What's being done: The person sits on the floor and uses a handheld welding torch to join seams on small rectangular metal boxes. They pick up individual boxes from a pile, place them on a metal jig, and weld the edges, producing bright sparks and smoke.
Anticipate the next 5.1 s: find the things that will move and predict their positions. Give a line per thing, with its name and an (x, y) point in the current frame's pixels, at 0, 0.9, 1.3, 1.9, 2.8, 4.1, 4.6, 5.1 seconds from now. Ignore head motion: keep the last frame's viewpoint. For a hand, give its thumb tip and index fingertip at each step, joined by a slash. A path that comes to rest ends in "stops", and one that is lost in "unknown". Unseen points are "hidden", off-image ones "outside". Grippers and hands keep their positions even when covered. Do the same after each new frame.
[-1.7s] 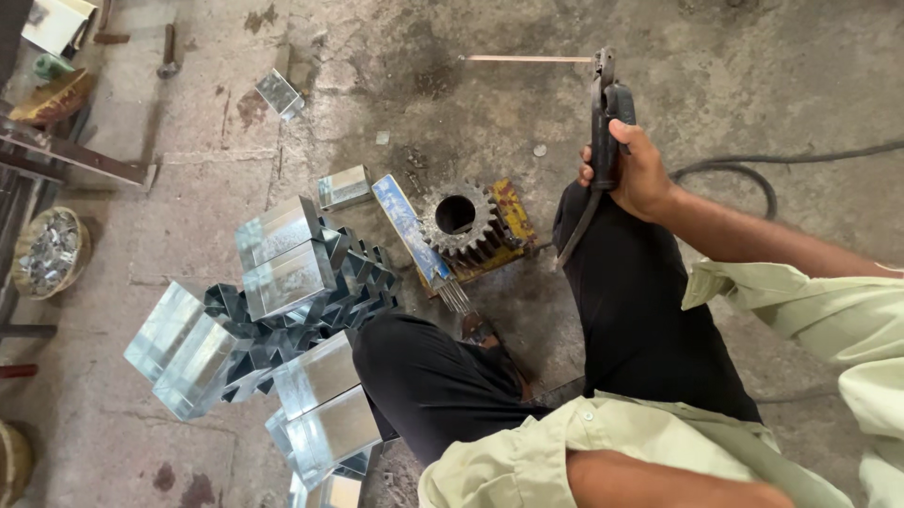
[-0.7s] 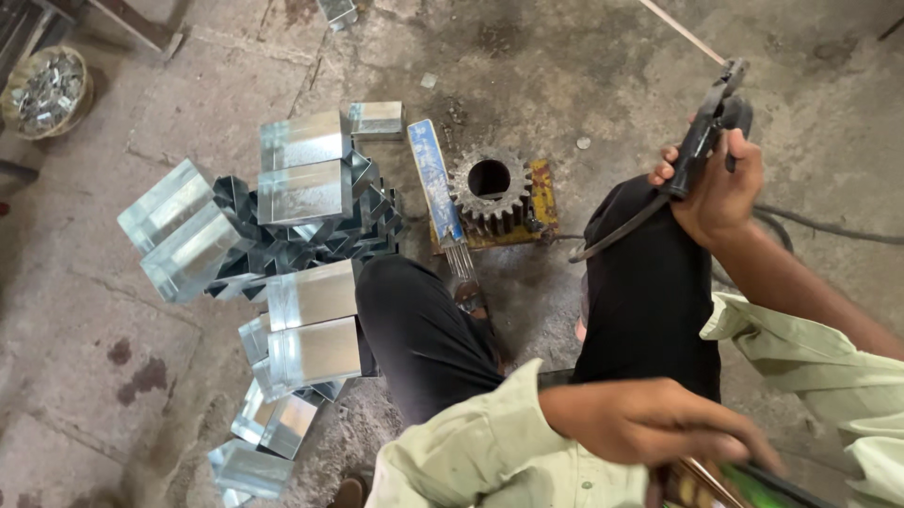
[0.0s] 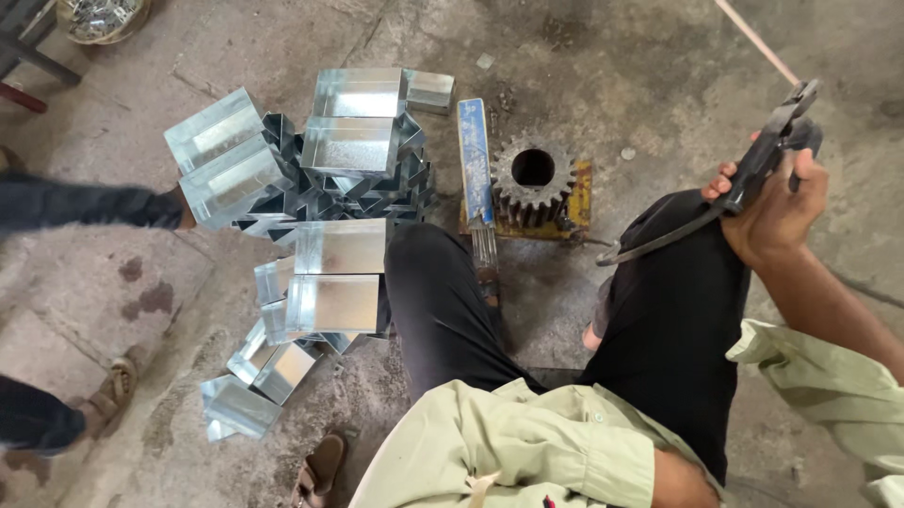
black welding electrode holder with rod: (770, 148) (790, 153) (789, 154) (781, 151) (772, 143) (729, 152) (671, 121) (625, 126)
black smartphone: hidden hidden (525, 495) (479, 485) outside outside (520, 503) (520, 503)
rectangular galvanized metal box: (333, 303) (333, 303) (333, 303) (333, 303) (333, 303) (333, 303) (335, 313) (366, 174)
left hand: outside/(676, 489) (500, 498)/(568, 441) outside outside/(497, 453) outside/(491, 503) outside/(511, 478) (347, 345)/(356, 338) (388, 207)/(374, 203)
right hand: (809, 158)/(756, 145) (842, 158)/(770, 146) (843, 167)/(773, 148) (828, 166)/(762, 150) (819, 162)/(755, 148) (776, 154)/(732, 148) (683, 109)/(660, 117) (608, 126)/(636, 113)

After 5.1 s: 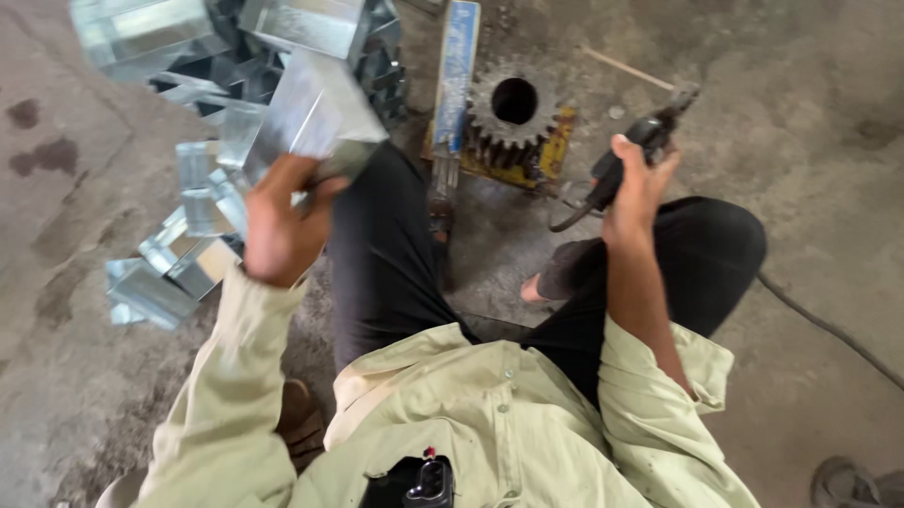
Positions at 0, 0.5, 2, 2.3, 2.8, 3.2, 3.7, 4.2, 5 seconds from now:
black welding electrode holder with rod: (638, 145) (627, 130) (632, 114) (623, 102) (610, 85) (608, 86) (628, 111) (610, 81) (607, 90)
rectangular galvanized metal box: (316, 124) (491, 104) (501, 69) stops
left hand: (339, 181)/(320, 170) (505, 122)/(512, 122) (497, 98)/(498, 75) (506, 99)/(510, 66) (496, 109)/(504, 63) (496, 112)/(504, 64) (498, 111)/(505, 66) (500, 111)/(501, 69) (499, 113)/(499, 71)
right hand: (622, 142)/(654, 132) (597, 139)/(648, 123) (603, 126)/(654, 94) (588, 127)/(649, 81) (578, 117)/(632, 64) (576, 118)/(629, 63) (604, 122)/(651, 95) (575, 115)/(632, 65) (577, 125)/(629, 72)

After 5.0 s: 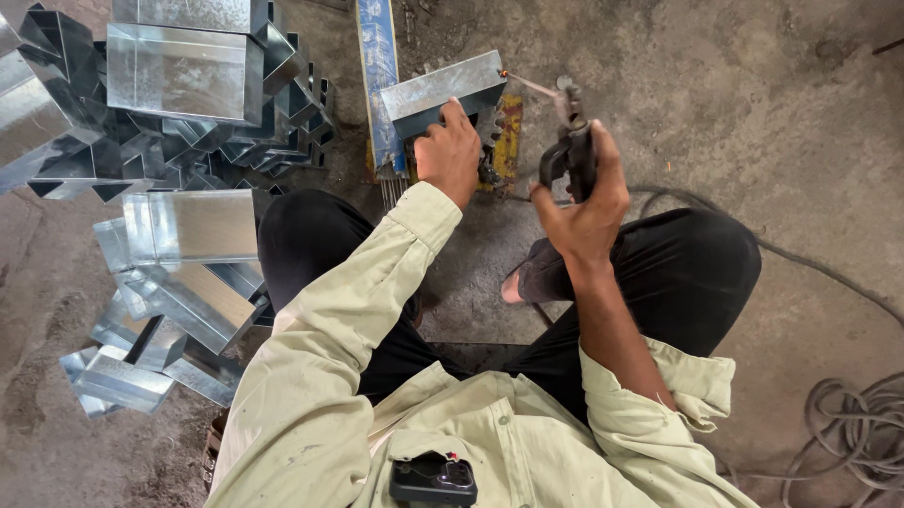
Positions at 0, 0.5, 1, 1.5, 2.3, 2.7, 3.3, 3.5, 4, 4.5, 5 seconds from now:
black welding electrode holder with rod: (575, 143) (597, 145) (582, 148) (625, 145) (613, 148) (612, 145) (601, 148) (593, 145) (577, 157) stops
rectangular galvanized metal box: (444, 93) (443, 92) (446, 92) (454, 88) (416, 62) (430, 74) (445, 79) (442, 73) (445, 74) stops
left hand: (454, 147)/(445, 102) (455, 143)/(443, 100) (470, 167)/(459, 129) (435, 95)/(407, 52) (441, 93)/(422, 46) (416, 109)/(452, 75) (434, 87)/(440, 52) (434, 85)/(441, 47) (447, 82)/(447, 66) (452, 96)/(446, 64) (451, 96)/(444, 72)
right hand: (545, 181)/(600, 124) (555, 169)/(623, 124) (542, 174)/(599, 123) (575, 166)/(656, 130) (568, 167)/(644, 126) (567, 169)/(643, 125) (555, 169)/(628, 128) (547, 171)/(617, 128) (538, 182)/(600, 135) (546, 176)/(609, 132) (542, 182)/(603, 134)

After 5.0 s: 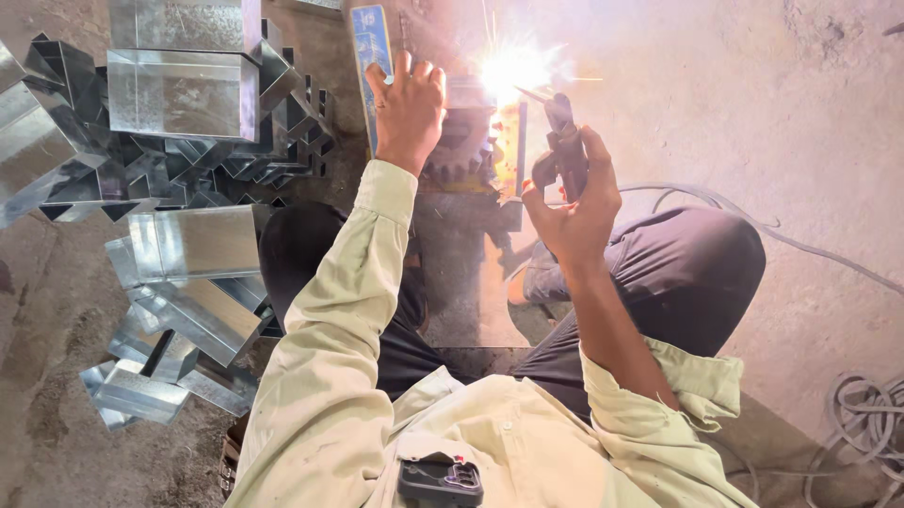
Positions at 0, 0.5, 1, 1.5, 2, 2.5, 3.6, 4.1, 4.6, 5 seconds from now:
black welding electrode holder with rod: (566, 150) (595, 146) (596, 140) (594, 141) (589, 138) (582, 137) (584, 136) (615, 131) (609, 134) (608, 136)
rectangular galvanized metal box: (435, 93) (433, 92) (440, 99) (455, 134) (437, 68) (440, 67) (441, 68) (440, 65) (450, 55) (434, 79)
left hand: (442, 108)/(432, 86) (424, 97)/(429, 74) (446, 129)/(445, 120) (430, 107)/(433, 110) (433, 90)/(439, 90) (443, 99)/(443, 83) (450, 110)/(448, 78) (449, 100)/(446, 81) (442, 73)/(427, 57) (417, 93)/(454, 62)
right hand: (531, 180)/(583, 127) (546, 168)/(617, 124) (548, 163)/(619, 118) (547, 165)/(618, 121) (545, 166)/(609, 118) (544, 169)/(601, 116) (545, 165)/(600, 115) (565, 154)/(642, 112) (563, 158)/(637, 116) (564, 160)/(636, 118)

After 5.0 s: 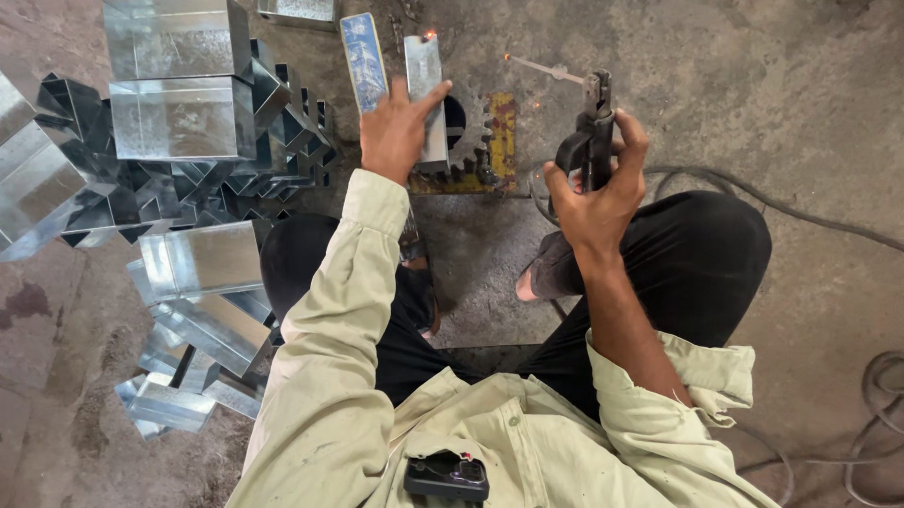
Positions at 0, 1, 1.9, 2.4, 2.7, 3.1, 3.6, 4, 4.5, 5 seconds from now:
black welding electrode holder with rod: (593, 134) (571, 146) (574, 146) (573, 145) (573, 147) (589, 144) (578, 151) (572, 159) (568, 170) (567, 194)
rectangular galvanized metal box: (427, 99) (432, 105) (434, 107) (434, 110) (435, 108) (434, 117) (438, 138) (439, 147) (389, 84) (326, 5)
left hand: (412, 113)/(444, 81) (429, 120)/(424, 100) (432, 116)/(427, 68) (429, 120)/(425, 66) (425, 113)/(427, 65) (435, 116)/(427, 72) (421, 151)/(427, 132) (413, 156)/(420, 141) (322, 102)/(242, 55) (197, 301)/(135, 345)
right hand: (553, 162)/(618, 114) (536, 176)/(586, 123) (540, 172)/(593, 121) (538, 173)/(590, 120) (540, 176)/(584, 129) (550, 171)/(608, 124) (545, 178)/(598, 131) (542, 177)/(595, 132) (540, 190)/(586, 146) (553, 193)/(577, 157)

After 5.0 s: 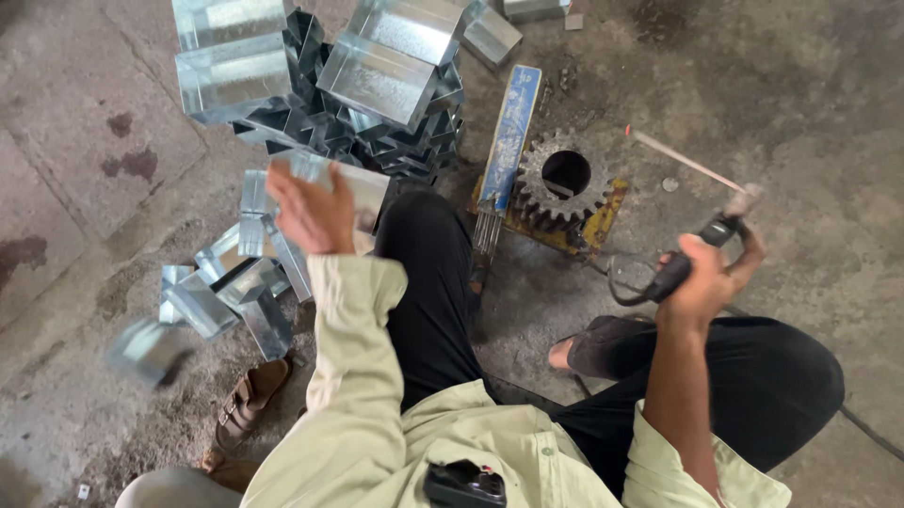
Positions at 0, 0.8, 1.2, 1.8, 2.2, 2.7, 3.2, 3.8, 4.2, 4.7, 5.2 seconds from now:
black welding electrode holder with rod: (699, 250) (719, 234) (721, 224) (733, 202) (721, 204) (730, 197) (733, 204) (762, 201) (751, 202) stops
rectangular galvanized metal box: (339, 190) (449, 66) (587, 139) (604, 122) (605, 119) (605, 115) (609, 119) (610, 116) (607, 120) (600, 154) (601, 134)
left hand: (333, 162)/(269, 167) (448, 93)/(428, 44) (585, 129)/(613, 108) (582, 178)/(602, 135) (590, 171)/(590, 165) (582, 177)/(582, 171) (590, 185)/(587, 181) (602, 140)/(621, 85) (603, 135)/(615, 81) (581, 172)/(588, 168) (603, 128)/(609, 120)
right hand: (693, 241)/(725, 224) (710, 227)/(740, 216) (693, 220)/(742, 213) (683, 207)/(750, 189) (674, 208)/(725, 184) (683, 206)/(754, 182) (692, 207)/(734, 187) (706, 203)/(773, 181) (698, 205)/(766, 188) (704, 206)/(776, 186) (701, 209)/(770, 193)

